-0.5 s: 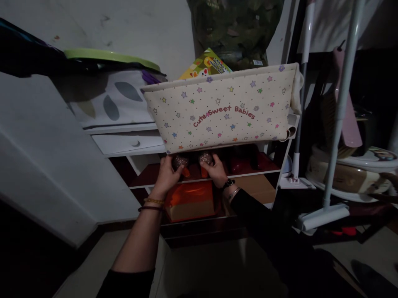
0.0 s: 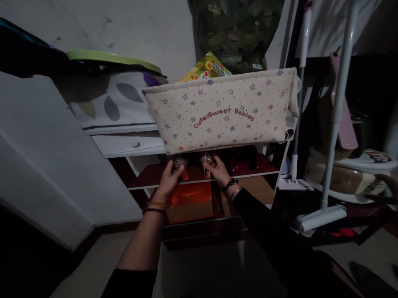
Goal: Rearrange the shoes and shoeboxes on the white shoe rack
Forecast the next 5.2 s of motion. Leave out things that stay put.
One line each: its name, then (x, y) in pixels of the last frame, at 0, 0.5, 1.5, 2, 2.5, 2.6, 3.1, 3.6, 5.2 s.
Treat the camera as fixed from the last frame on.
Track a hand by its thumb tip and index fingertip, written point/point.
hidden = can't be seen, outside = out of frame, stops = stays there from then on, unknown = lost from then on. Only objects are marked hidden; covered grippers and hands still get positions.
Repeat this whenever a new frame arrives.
dark red high-heeled shoe: (250, 160) (250, 160) (250, 160) (259, 162) (269, 153) (267, 153) (258, 158) (254, 157) (250, 158)
left hand: (186, 165)/(181, 158) (184, 163)/(182, 157) (184, 166)/(172, 159) (239, 172)/(232, 169) (235, 158)/(232, 151) (235, 159)/(231, 151) (238, 162)/(228, 152) (236, 162)/(226, 155) (236, 164)/(222, 155)
right hand: (202, 163)/(206, 154) (197, 165)/(202, 154) (209, 176)/(211, 156) (257, 173)/(250, 159) (255, 155)/(255, 147) (255, 150)/(255, 146) (249, 156)/(248, 149) (249, 158)/(246, 150) (247, 159)/(247, 152)

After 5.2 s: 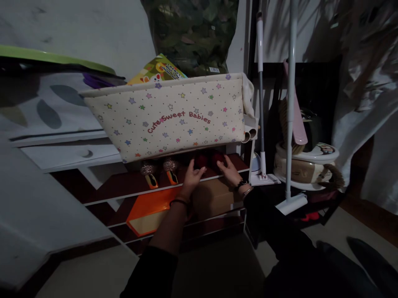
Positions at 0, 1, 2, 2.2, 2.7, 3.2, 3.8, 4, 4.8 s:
left hand: (206, 167)/(194, 159) (202, 181)/(194, 170) (192, 233)/(168, 190) (188, 259)/(171, 203) (186, 272)/(188, 224) (187, 253)/(190, 225) (198, 219)/(190, 233) (204, 228)/(198, 242) (208, 226)/(205, 222)
right hand: (216, 161)/(219, 154) (225, 171)/(226, 166) (214, 218)/(223, 176) (222, 241)/(230, 182) (230, 250)/(230, 188) (227, 234)/(219, 202) (229, 204)/(238, 216) (222, 215)/(234, 227) (224, 215)/(221, 195)

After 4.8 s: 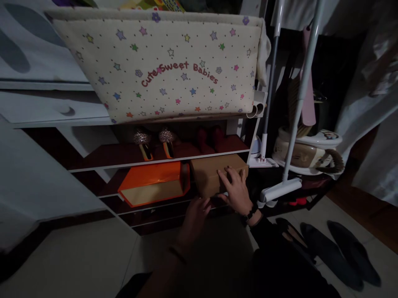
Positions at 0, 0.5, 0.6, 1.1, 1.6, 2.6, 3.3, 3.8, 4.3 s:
orange shoebox: (152, 183) (152, 183) (152, 183) (152, 183) (152, 183) (152, 183) (152, 183) (152, 183) (139, 192)
brown cardboard shoebox: (218, 173) (222, 173) (222, 173) (222, 173) (222, 177) (232, 223) (223, 198) (217, 179) (220, 179)
left hand: (204, 201)/(200, 197) (211, 203)/(209, 197) (208, 201)/(209, 197) (192, 190)/(191, 189) (177, 195)/(178, 195) (182, 203)/(187, 200) (200, 203)/(196, 193) unknown
right hand: (220, 192)/(219, 171) (222, 194)/(213, 182) (223, 191)/(213, 180) (220, 194)/(213, 180) (221, 206)/(210, 198) (274, 276)/(299, 214) (250, 224)/(245, 216) (233, 175)/(230, 176) (244, 181)/(239, 181)

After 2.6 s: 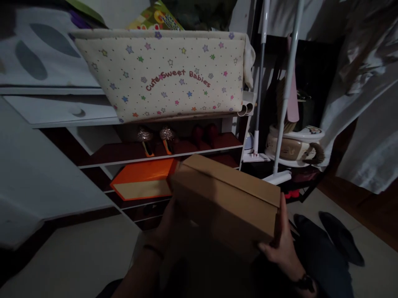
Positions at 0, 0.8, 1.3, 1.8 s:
brown cardboard shoebox: (225, 207) (218, 189) (213, 172) (216, 172)
left hand: (181, 195)/(186, 192) (197, 194)/(193, 186) unknown
right hand: (257, 243)/(281, 196) (242, 210)/(238, 205) (227, 169)/(224, 170) (237, 173)/(232, 175)

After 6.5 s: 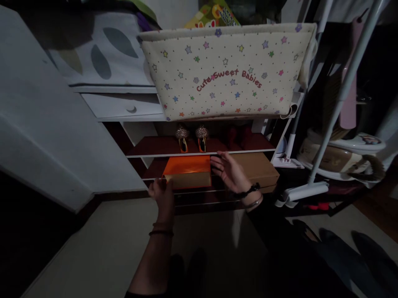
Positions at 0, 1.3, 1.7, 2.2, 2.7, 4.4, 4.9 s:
glittery high-heeled shoe: (182, 136) hidden (170, 143) stops
glittery high-heeled shoe: (201, 135) (207, 140) (210, 141) (212, 139) (208, 142) (204, 139) (204, 139)
right hand: (226, 151)/(218, 154) (214, 150)/(200, 141) (239, 132)/(247, 125) (255, 146)/(245, 136) (226, 137)/(231, 124) (244, 161)/(234, 149) (266, 166)/(259, 157)

